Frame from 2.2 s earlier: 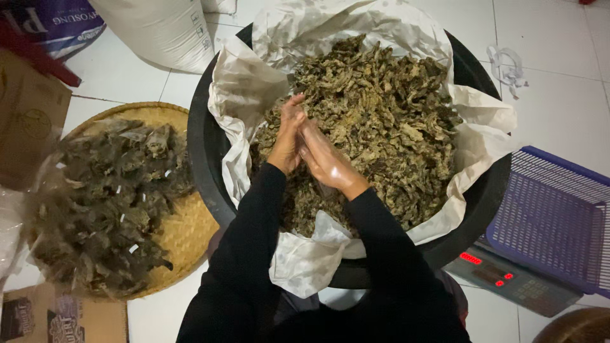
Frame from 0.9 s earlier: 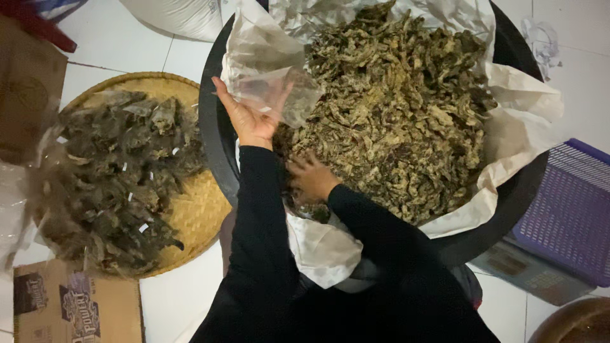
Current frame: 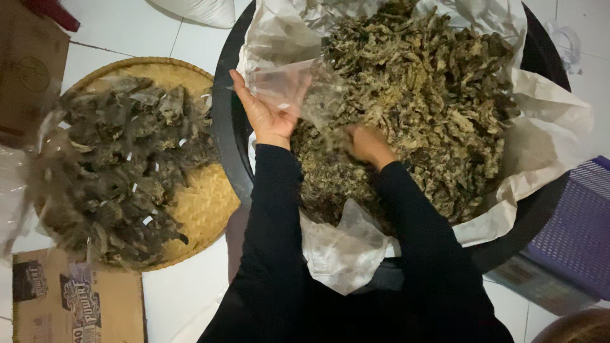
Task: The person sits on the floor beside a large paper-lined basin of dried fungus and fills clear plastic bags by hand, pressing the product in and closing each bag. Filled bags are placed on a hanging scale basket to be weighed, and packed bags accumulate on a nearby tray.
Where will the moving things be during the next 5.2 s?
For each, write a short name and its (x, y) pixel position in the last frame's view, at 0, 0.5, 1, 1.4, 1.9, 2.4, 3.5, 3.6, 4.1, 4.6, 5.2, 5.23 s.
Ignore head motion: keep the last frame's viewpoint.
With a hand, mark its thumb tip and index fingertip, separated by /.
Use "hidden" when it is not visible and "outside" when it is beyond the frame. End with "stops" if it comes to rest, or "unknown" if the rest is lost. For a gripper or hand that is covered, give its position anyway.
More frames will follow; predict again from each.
clear plastic bag with small white label: (294, 91) (296, 90) (296, 91) (293, 90) (295, 92) (312, 86) (282, 91) (279, 90) (272, 92) (276, 91) stops
left hand: (233, 75)/(266, 60) (239, 72)/(268, 58) (236, 75)/(268, 58) (236, 74)/(268, 54) (238, 73)/(262, 61) (253, 66)/(288, 56) (220, 83)/(232, 88) (214, 82)/(251, 68) (213, 89)/(240, 84) (215, 85)/(250, 68) (213, 81)/(252, 62) (213, 82)/(251, 63)
right hand: (343, 142)/(348, 134) (371, 120)/(366, 105) (409, 98)/(420, 81) (318, 173)/(310, 154) (381, 121)/(380, 118) (428, 93)/(437, 86) (306, 195)/(303, 187) (305, 190)/(296, 177) (298, 179)/(285, 158) (307, 156)/(294, 144) (314, 146)/(318, 128) (311, 150)/(314, 127)

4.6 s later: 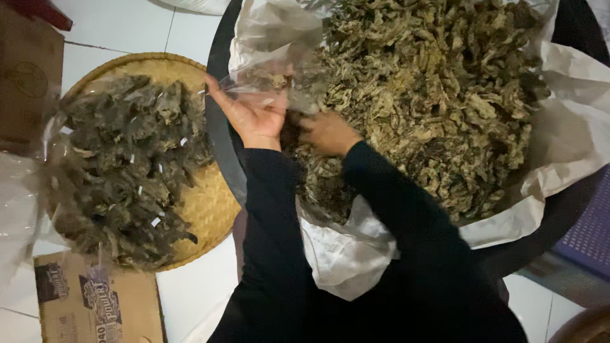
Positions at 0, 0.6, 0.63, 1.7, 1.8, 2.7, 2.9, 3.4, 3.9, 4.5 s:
clear plastic bag with small white label: (274, 81) (278, 82) (278, 82) (290, 79) (299, 79) (359, 92) (355, 80) (416, 79) (375, 36) (332, 50)
left hand: (207, 80)/(247, 57) (205, 76)/(247, 51) (205, 77)/(246, 52) (222, 69)/(257, 53) (230, 68)/(253, 59) (301, 56)/(330, 56) (300, 53)/(330, 59) (352, 62)/(366, 56) (305, 57)/(347, 44) (293, 58)/(312, 50)
right hand: (314, 147)/(299, 135) (320, 136)/(324, 117) (318, 141)/(320, 116) (321, 146)/(315, 129) (338, 131)/(332, 117) (394, 126)/(392, 92) (384, 112)/(382, 66) (500, 72)/(476, 25) (468, 128)/(487, 86) (394, 132)/(381, 113)

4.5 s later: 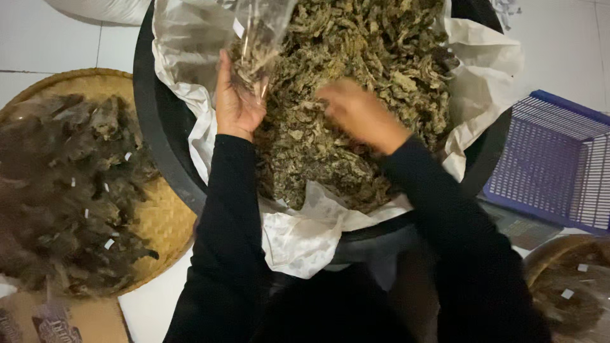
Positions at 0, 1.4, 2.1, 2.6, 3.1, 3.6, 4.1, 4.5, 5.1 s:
clear plastic bag with small white label: (259, 43) (319, 57) (336, 88) (307, 44) (251, 45) (251, 48) (255, 48) (257, 47) (292, 45)
left hand: (221, 53)/(241, 45) (269, 59)/(275, 51) (300, 69)/(308, 58) (247, 56)/(258, 51) (212, 53)/(236, 38) (212, 56)/(236, 41) (216, 54)/(237, 41) (218, 55)/(236, 42) (246, 57)/(249, 45)
right hand: (329, 113)/(315, 97) (441, 48)/(456, 41) (365, 111)/(338, 91) (433, 39)/(421, 20) (321, 137)/(305, 122) (356, 140)/(340, 132) (341, 155)/(324, 138) (367, 106)/(349, 91) (326, 143)/(318, 134)

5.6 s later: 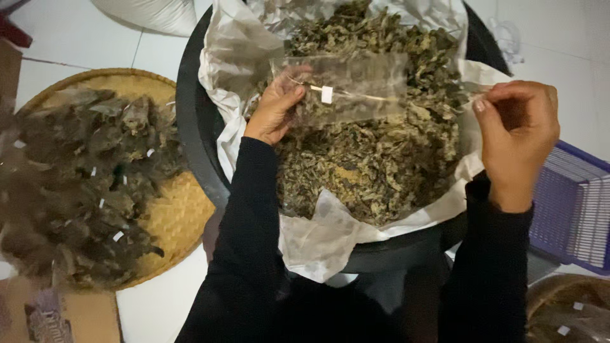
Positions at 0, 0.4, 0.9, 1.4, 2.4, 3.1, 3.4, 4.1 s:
clear plastic bag with small white label: (341, 90) (355, 104) (351, 107) (361, 112) (320, 72) (307, 67) (303, 68) (308, 73)
left hand: (306, 88)/(307, 69) (324, 98)/(325, 82) (322, 97)/(327, 82) (323, 104)/(330, 82) (269, 76)/(283, 68) (261, 74)/(275, 64) stops
right hand: (482, 105)/(496, 102) (397, 98)/(407, 99) (377, 129)/(367, 122) (382, 130)/(369, 120) (309, 181)/(308, 171) (371, 121)/(361, 109) (388, 114)/(381, 88) (324, 159)/(317, 150)

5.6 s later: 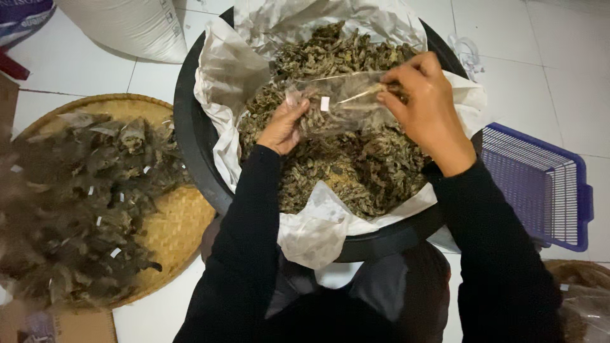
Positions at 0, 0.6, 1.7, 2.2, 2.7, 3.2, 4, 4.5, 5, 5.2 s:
clear plastic bag with small white label: (341, 103) (348, 104) (322, 92) (319, 90) (318, 87) (323, 85) (346, 112) (337, 105) (311, 87) (291, 91)
left hand: (308, 97)/(313, 88) (319, 105)/(323, 88) (277, 96)/(282, 90) (275, 96)/(280, 86) (277, 96)/(278, 88) (282, 96)/(283, 85) (318, 112)/(318, 94) (308, 106)/(310, 90) (272, 95)/(282, 89) (255, 96)/(266, 88)
right hand: (381, 95)/(387, 77) (381, 109)/(362, 84) (357, 159)/(346, 134) (349, 161)/(330, 151) (363, 135)/(363, 127) (389, 123)/(390, 115) (376, 112)/(361, 90) (362, 102)/(355, 94) (364, 153)/(353, 143) (319, 180)/(304, 174)

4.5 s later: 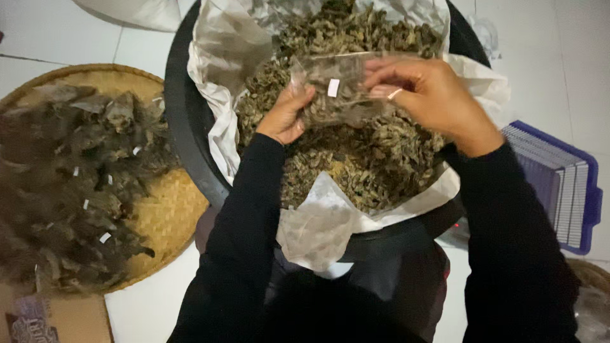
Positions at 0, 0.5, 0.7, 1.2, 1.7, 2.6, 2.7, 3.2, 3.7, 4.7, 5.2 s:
clear plastic bag with small white label: (345, 91) (316, 68) (294, 72) (252, 75) (253, 68) (260, 65) (260, 65) (294, 52) (328, 69) (332, 85) (294, 60)
left hand: (312, 89)/(315, 70) (273, 75)/(284, 68) (254, 76)/(266, 66) (221, 73)/(240, 59) (221, 71)/(239, 56) (227, 72)/(233, 55) (228, 71)/(237, 54) (247, 67)/(249, 50) (289, 75)/(286, 58) (303, 86)/(301, 67) (242, 70)/(250, 49)
right hand: (375, 91)/(368, 82) (369, 143)/(359, 132) (319, 168)/(303, 161) (288, 165)/(276, 163) (280, 210)/(274, 205) (319, 135)/(315, 123) (321, 132)/(321, 124) (416, 54)/(418, 43) (384, 60)/(406, 51) (374, 91)/(360, 68) (412, 48)/(410, 45)

